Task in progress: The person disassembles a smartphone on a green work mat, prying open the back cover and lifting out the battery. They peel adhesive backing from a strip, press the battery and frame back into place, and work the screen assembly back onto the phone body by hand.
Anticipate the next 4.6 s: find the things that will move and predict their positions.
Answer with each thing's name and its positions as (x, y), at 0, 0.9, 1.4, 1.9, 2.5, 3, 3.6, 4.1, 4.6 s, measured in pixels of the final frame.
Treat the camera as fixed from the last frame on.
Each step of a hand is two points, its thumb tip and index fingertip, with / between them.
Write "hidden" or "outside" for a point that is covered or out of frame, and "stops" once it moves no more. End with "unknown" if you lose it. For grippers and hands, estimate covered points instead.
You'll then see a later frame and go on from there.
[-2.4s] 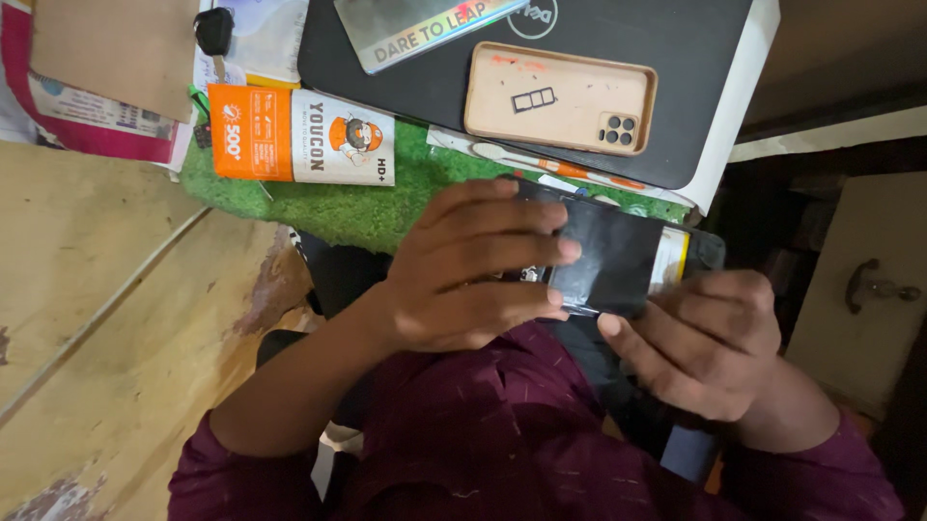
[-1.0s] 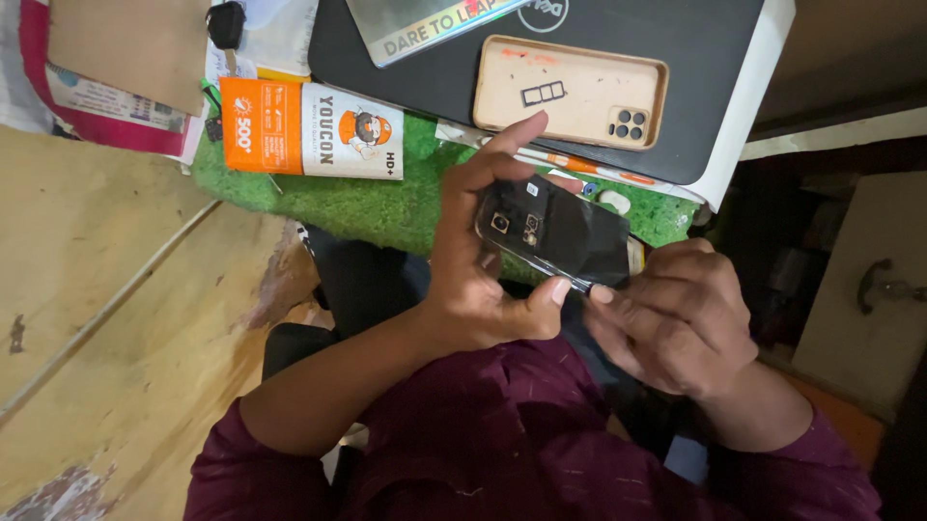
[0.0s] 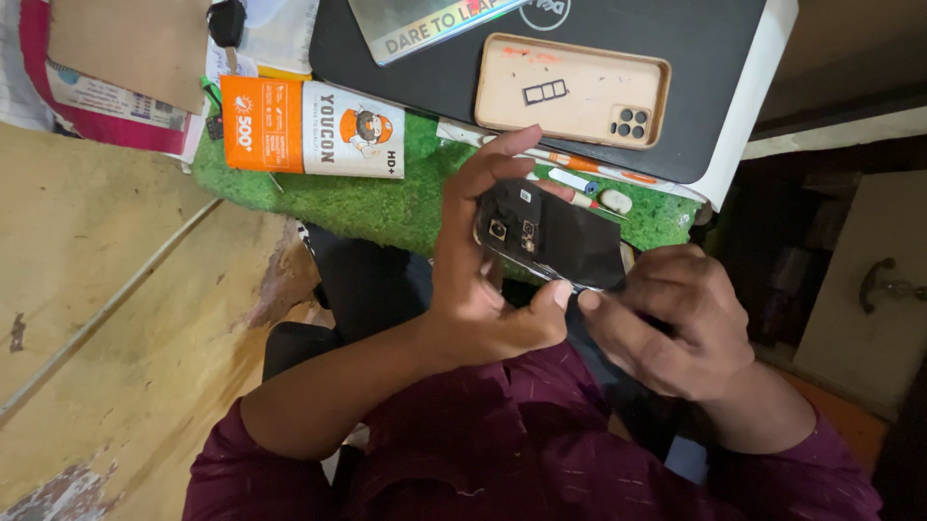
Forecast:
smartphone with printed screen film: (559, 240) (586, 238) (575, 257) (560, 261) (558, 263) (544, 258) (553, 209) (541, 213) (523, 216)
black phone back frame: (559, 242) (587, 234) hidden hidden hidden hidden hidden hidden (517, 224)
left hand: (564, 291)/(520, 174) (564, 253)/(537, 166) (550, 242)/(555, 228) (541, 231)/(545, 225) (539, 234)/(540, 230) (536, 233)/(538, 229) (518, 207)/(533, 147) (528, 250)/(512, 118) (528, 228)/(490, 117)
right hand: (578, 296)/(588, 303) (606, 264)/(633, 248) (579, 287)/(623, 226) (556, 299)/(590, 231) (548, 305)/(614, 256) (541, 306)/(577, 236) (540, 277)/(611, 195) (536, 284)/(572, 196) (539, 281)/(542, 205)

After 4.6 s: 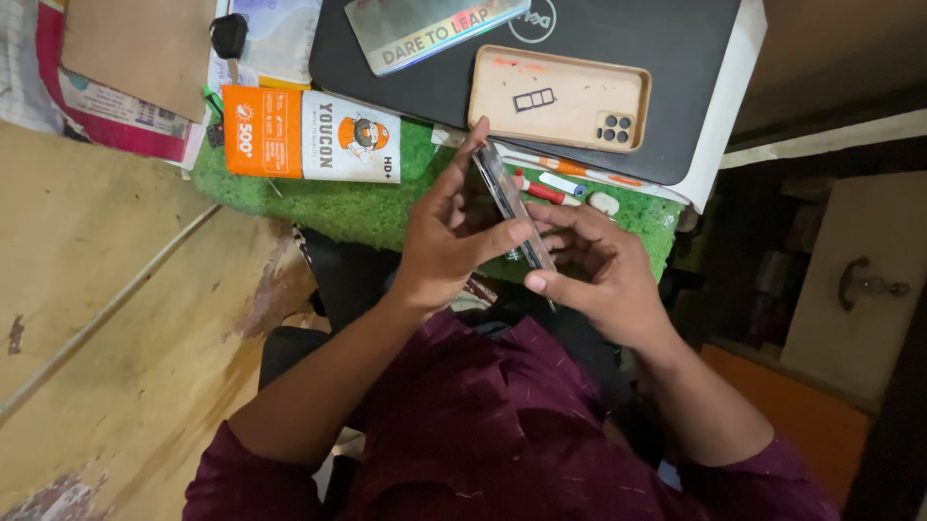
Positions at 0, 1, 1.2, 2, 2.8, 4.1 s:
left hand: (520, 229)/(482, 125) (519, 228)/(487, 131) (521, 226)/(486, 142) (515, 234)/(476, 153) (515, 241)/(464, 158) (520, 252)/(466, 159)
right hand: (533, 280)/(533, 208) (545, 264)/(531, 212) (557, 255)/(540, 211) (557, 253)/(562, 225) stops

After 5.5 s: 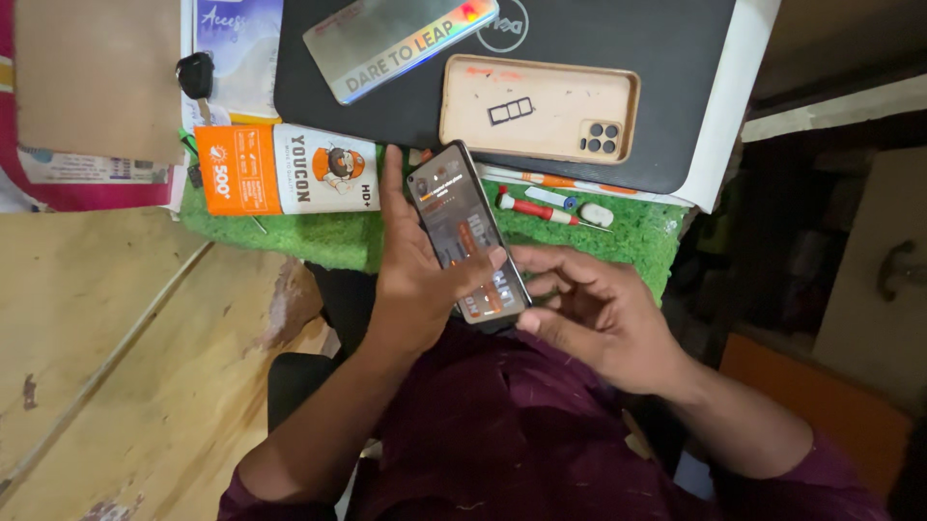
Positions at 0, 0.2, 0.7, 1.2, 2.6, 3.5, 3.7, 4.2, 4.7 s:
smartphone with printed screen film: (468, 236) (478, 251) (477, 252) (480, 257) (468, 249) (463, 244) (447, 244) (437, 253) (443, 281)
left hand: (492, 258)/(397, 155) (500, 270)/(425, 157) (505, 283)/(427, 160) (515, 294)/(427, 163) (514, 285)/(409, 154) (502, 281)/(427, 146) (488, 283)/(413, 146) (480, 290)/(415, 149) (485, 314)/(437, 157)
right hand: (532, 315)/(511, 256) (531, 287)/(511, 243) (526, 280)/(507, 256) (527, 270)/(515, 259) (521, 262)/(504, 244) (532, 242)/(503, 231) (555, 243)/(525, 212) (524, 260)/(510, 242) (523, 280)/(534, 263)

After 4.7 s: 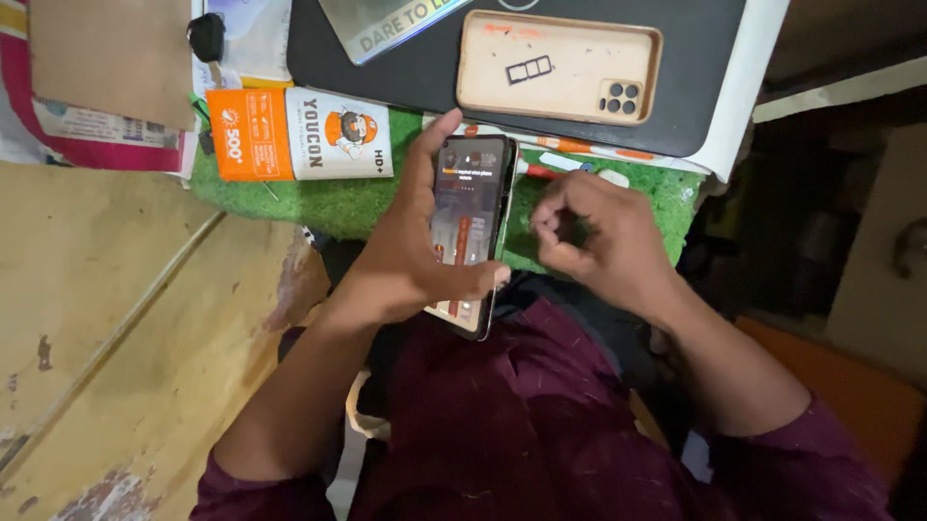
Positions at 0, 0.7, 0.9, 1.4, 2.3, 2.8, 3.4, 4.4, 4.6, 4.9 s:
smartphone with printed screen film: (465, 234) (500, 236) (502, 234) (485, 225) (497, 239) (487, 214) stops
black phone back frame: (503, 232) (528, 240) (529, 237) (519, 224) (694, 173) (640, 179) (542, 203) (560, 224) (567, 233) (574, 239)
left hand: (505, 272)/(455, 113) (531, 277)/(482, 108) (534, 275)/(476, 109) (523, 263)/(453, 110) (472, 275)/(547, 195) (536, 272)/(567, 165) (548, 185)/(559, 148) (546, 238)/(511, 115) (545, 273)/(531, 120) (551, 309)/(538, 127)
right hand: (540, 245)/(552, 226) (563, 237)/(557, 215) (565, 231)/(556, 209) (558, 235)/(555, 230) (722, 193)/(723, 197) (710, 225)/(703, 238) (622, 185)/(621, 178) (616, 195)/(638, 164) (623, 200)/(655, 170) (621, 204)/(667, 169)

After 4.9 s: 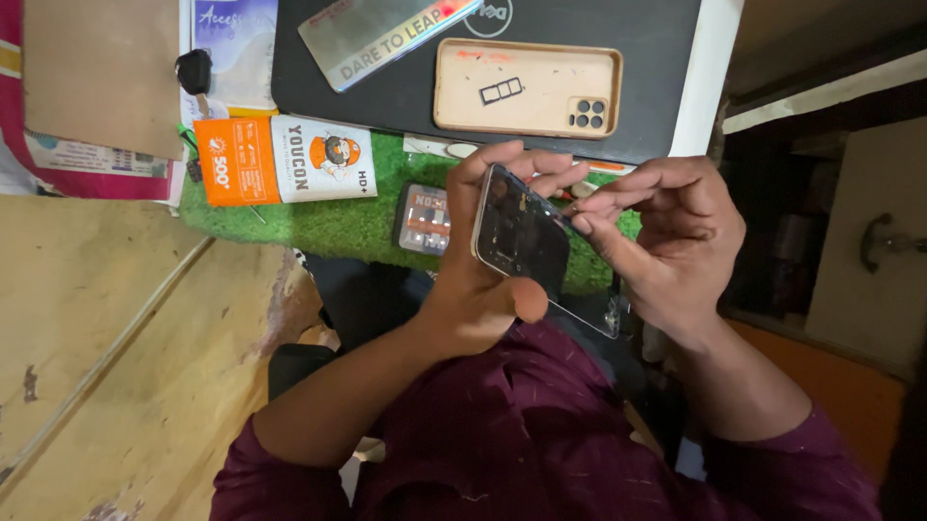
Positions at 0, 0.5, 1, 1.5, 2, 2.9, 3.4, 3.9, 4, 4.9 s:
left hand: (525, 313)/(509, 148) (532, 335)/(513, 150) (527, 328)/(508, 161) (521, 325)/(503, 153) (528, 333)/(492, 158) (572, 353)/(505, 193) (586, 361)/(511, 198) (583, 368)/(515, 198) (579, 366)/(511, 194) (559, 347)/(506, 175)
right hand: (591, 216)/(630, 182) (585, 223)/(622, 187) (609, 227)/(610, 221) (624, 228)/(618, 222) (603, 218)/(603, 208) (556, 220)/(561, 201) (553, 223)/(559, 204) (554, 226)/(556, 216) (553, 226)/(557, 218) (559, 225)/(562, 224)

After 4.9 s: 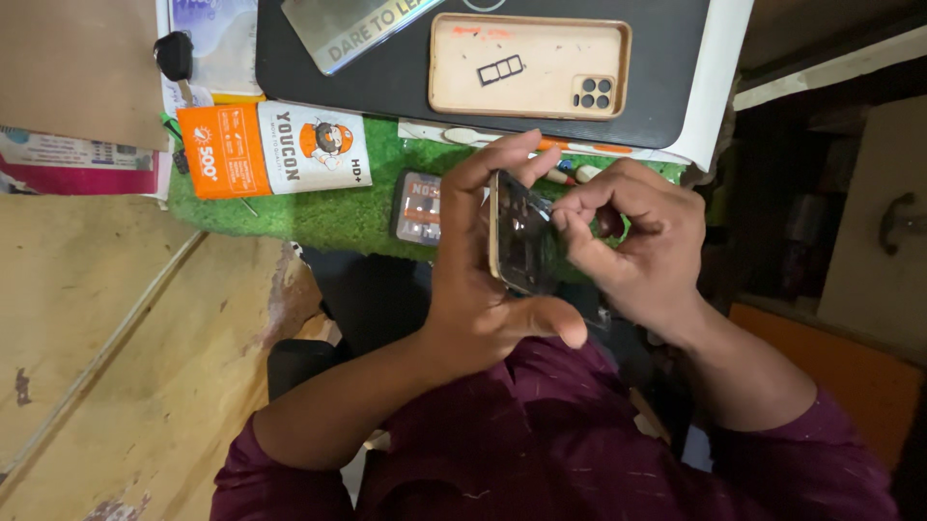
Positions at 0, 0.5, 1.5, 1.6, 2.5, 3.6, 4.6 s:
black phone back frame: (533, 240) (568, 242) (616, 314) (603, 321) (609, 334) (551, 255) (485, 246)
left hand: (565, 346)/(508, 164) (594, 322)/(549, 139) (606, 389)/(654, 438) (612, 418)/(643, 431) (607, 429)/(609, 452) (562, 293)/(535, 180) (488, 284)/(476, 180)
right hand: (564, 214)/(567, 213) (584, 211)/(589, 214) (620, 285)/(636, 270) (613, 293)/(636, 274) (605, 331)/(621, 301) (566, 216)/(561, 216) (586, 180)/(580, 171)

